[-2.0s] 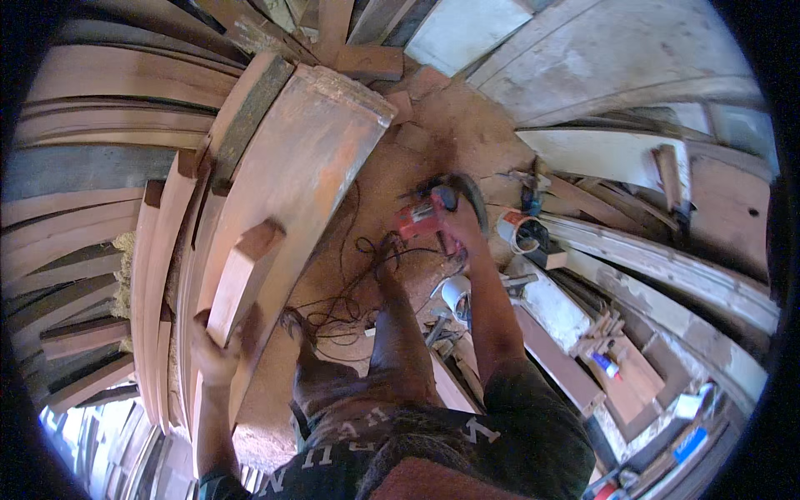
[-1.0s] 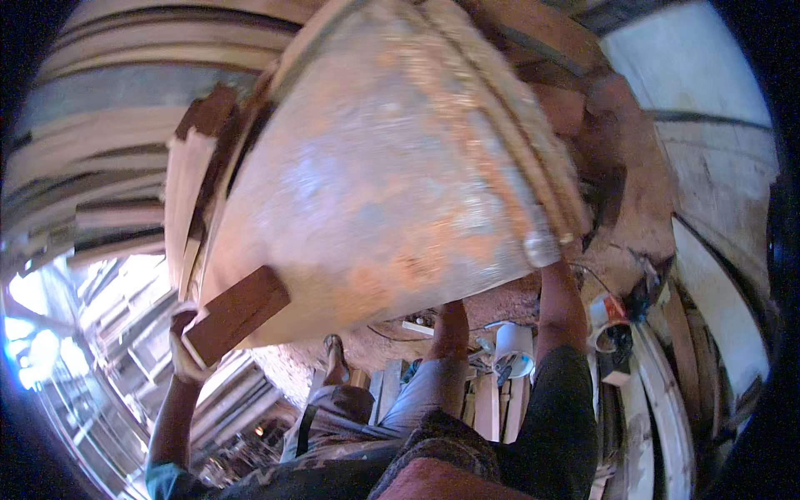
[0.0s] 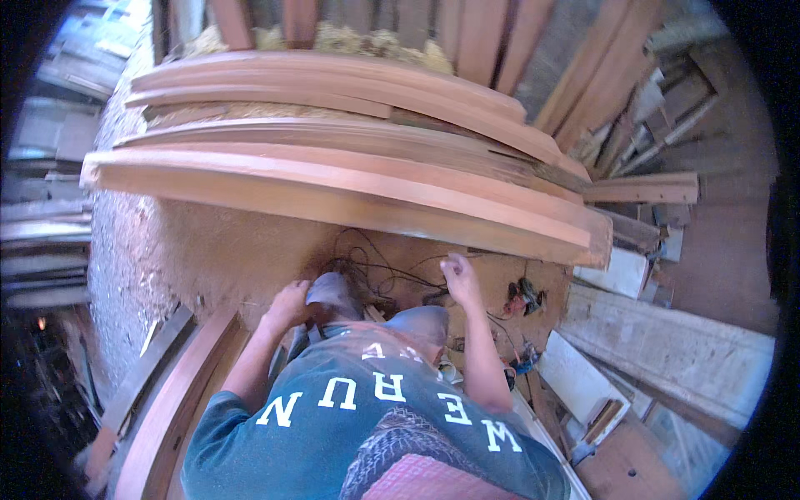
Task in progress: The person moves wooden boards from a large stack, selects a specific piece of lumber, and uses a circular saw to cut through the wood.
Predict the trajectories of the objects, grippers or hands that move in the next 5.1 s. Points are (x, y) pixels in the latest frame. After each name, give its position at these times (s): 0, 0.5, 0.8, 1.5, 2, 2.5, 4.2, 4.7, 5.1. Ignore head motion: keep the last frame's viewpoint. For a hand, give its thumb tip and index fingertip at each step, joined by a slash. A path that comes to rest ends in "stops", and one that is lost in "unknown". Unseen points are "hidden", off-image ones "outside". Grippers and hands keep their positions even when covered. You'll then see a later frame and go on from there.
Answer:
pale pink rabbeted wooden beam: (331, 187) (278, 187) (272, 187) (244, 213) (223, 203) (195, 184) (77, 276) (73, 441) (127, 478)
left hand: (316, 305)/(310, 283) (204, 229)/(207, 228) (178, 171)/(192, 187) (168, 193)/(184, 195) (162, 216)/(179, 205) (180, 262)/(186, 237) (163, 324)/(165, 317) (86, 422)/(97, 450) (128, 463)/(138, 490)
right hand: (442, 262)/(450, 256) (417, 179)/(416, 193) (423, 195)/(411, 203) (412, 242)/(413, 240) (479, 192)/(479, 189) outside unknown

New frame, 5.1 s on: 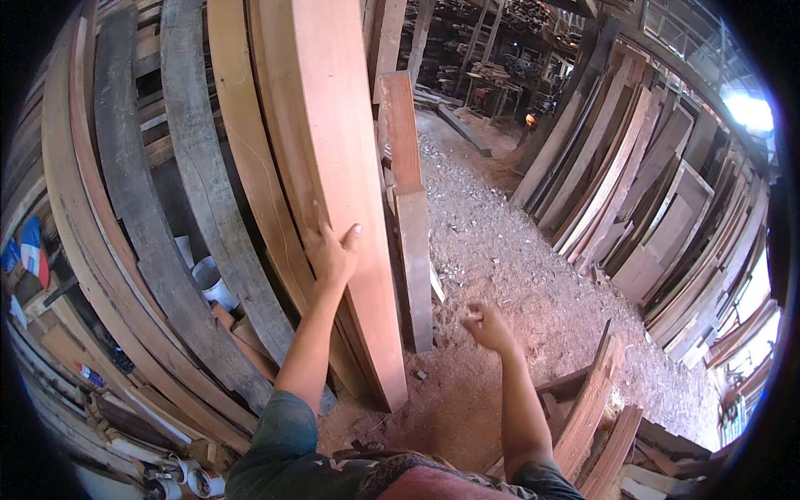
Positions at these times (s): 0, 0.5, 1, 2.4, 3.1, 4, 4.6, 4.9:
pale pink rabbeted wooden beam: (344, 175) (318, 176) (372, 302) (372, 302) (372, 302) hidden hidden hidden
left hand: (351, 233)/(310, 205) (337, 216)/(284, 210) (478, 401)/(489, 380) (444, 475)/(442, 458) outside outside outside outside
right hand: (463, 319)/(472, 304) (473, 472)/(483, 469) outside outside outside outside outside outside

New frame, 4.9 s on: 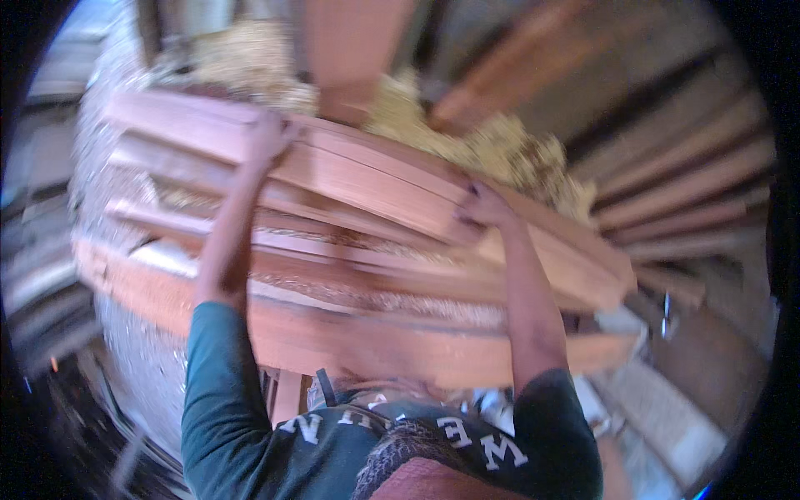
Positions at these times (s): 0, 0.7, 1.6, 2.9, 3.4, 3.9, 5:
reddish-brown beam with dark marks: hidden (290, 189) (328, 217) (420, 234) (414, 275) (314, 321) (392, 350)
reddish beam with a lengthwise saw cut: (375, 175) (410, 166) stops
left hand: (297, 126)/(279, 125) (247, 203)/(236, 195) (270, 205)/(267, 208) (230, 203)/(253, 200) (228, 235)/(237, 229) (362, 359)/(355, 335) (386, 354)/(367, 334)
right hand: (454, 213)/(465, 183) (450, 257)/(462, 221) (435, 300)/(445, 255) (456, 262)/(457, 237) (470, 306)/(463, 278) (418, 374)/(423, 349) (509, 402)/(534, 372)

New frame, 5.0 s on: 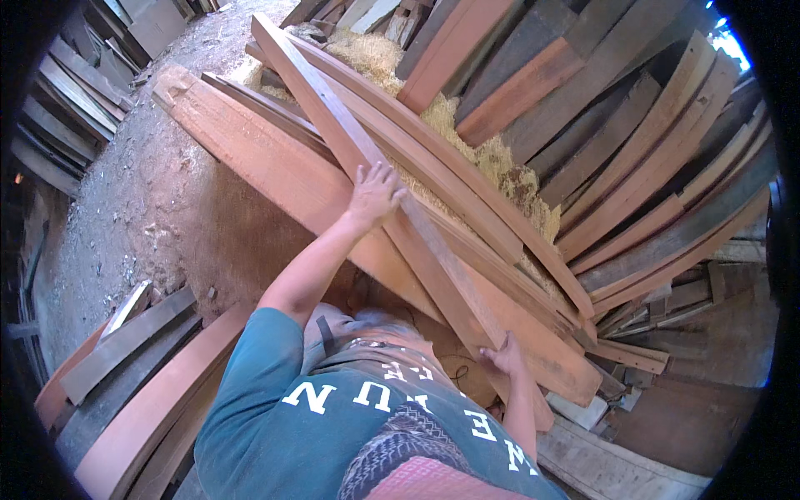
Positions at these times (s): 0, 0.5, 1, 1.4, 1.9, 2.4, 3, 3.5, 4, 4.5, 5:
reddish-brown beam with dark marks: (400, 212) (439, 269) (477, 302) (488, 335) (467, 339) (368, 347) (361, 326) (368, 333) (361, 345) (357, 307) (347, 239)
left hand: (405, 190)/(395, 177) (301, 361)/(294, 352) (331, 387)/(325, 380) (468, 376)/(449, 362) (502, 375)/(466, 373) (369, 431)/(342, 430) (364, 420)/(349, 417) (353, 421)/(347, 421) (354, 462)/(355, 461) (310, 379)/(313, 370) (356, 334)/(336, 325)
right hand: (480, 353)/(506, 331) (490, 337)/(506, 322) (533, 354)/(533, 350) (517, 382)/(520, 357) (489, 411)/(501, 380) (439, 449)/(425, 424) (405, 337)/(406, 325) (373, 247)/(370, 252) (378, 323)/(380, 324) (368, 362)/(373, 361) (382, 156)/(382, 167)

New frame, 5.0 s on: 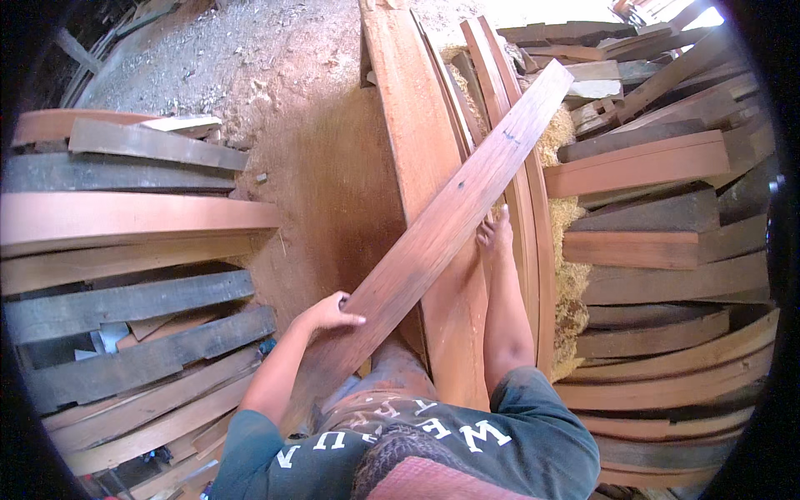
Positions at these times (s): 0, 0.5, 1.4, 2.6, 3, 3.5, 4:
reddish-brown beam with dark marks: (425, 244) (445, 215) (579, 317) (492, 374) (466, 312) (450, 250) (436, 211)
left hand: (363, 323)/(350, 300) (362, 333)/(352, 310) (396, 322)/(405, 283) (409, 186)/(428, 185) (438, 214)/(453, 214) (450, 225)/(461, 225) (427, 190)/(446, 189)
right hand: (506, 206)/(494, 213) (499, 172)/(483, 186) (705, 343)/(689, 322) (449, 421)/(458, 398) (458, 415)/(449, 416) (460, 394)/(474, 390) (460, 370)/(466, 367)

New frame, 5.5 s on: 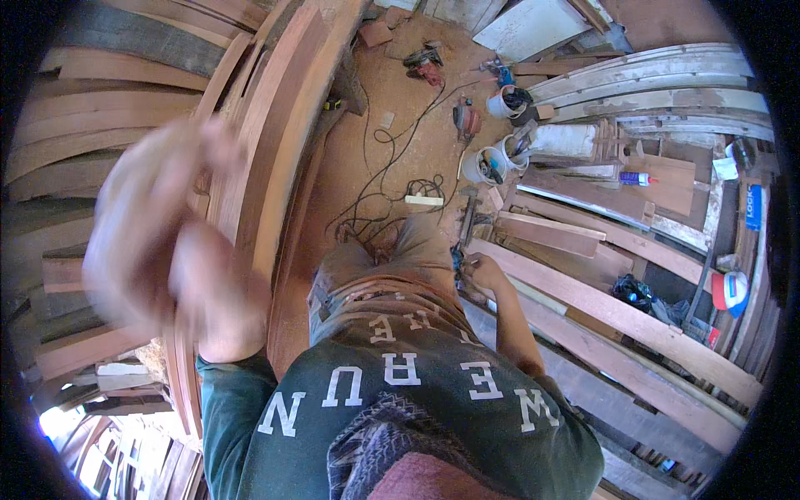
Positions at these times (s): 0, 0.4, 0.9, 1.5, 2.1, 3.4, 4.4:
red circular saw: (425, 62) (425, 62) (425, 62) (432, 53) (478, 31) outside outside
reddish-brown beam with dark marks: (260, 187) (259, 106) (275, 66) (276, 71) (260, 88) (245, 85) (245, 85)
left hand: (216, 211)/(182, 148) (310, 51)/(276, 40) (306, 58)/(274, 50) (310, 56)/(276, 50) (310, 50)/(279, 47) (350, 31)/(357, 35) (352, 44)/(357, 47)
right hand: (468, 267)/(470, 262) (460, 133)/(461, 129) (405, 84)/(404, 82) (405, 59)/(404, 58) (479, 13)/(478, 13) outside outside

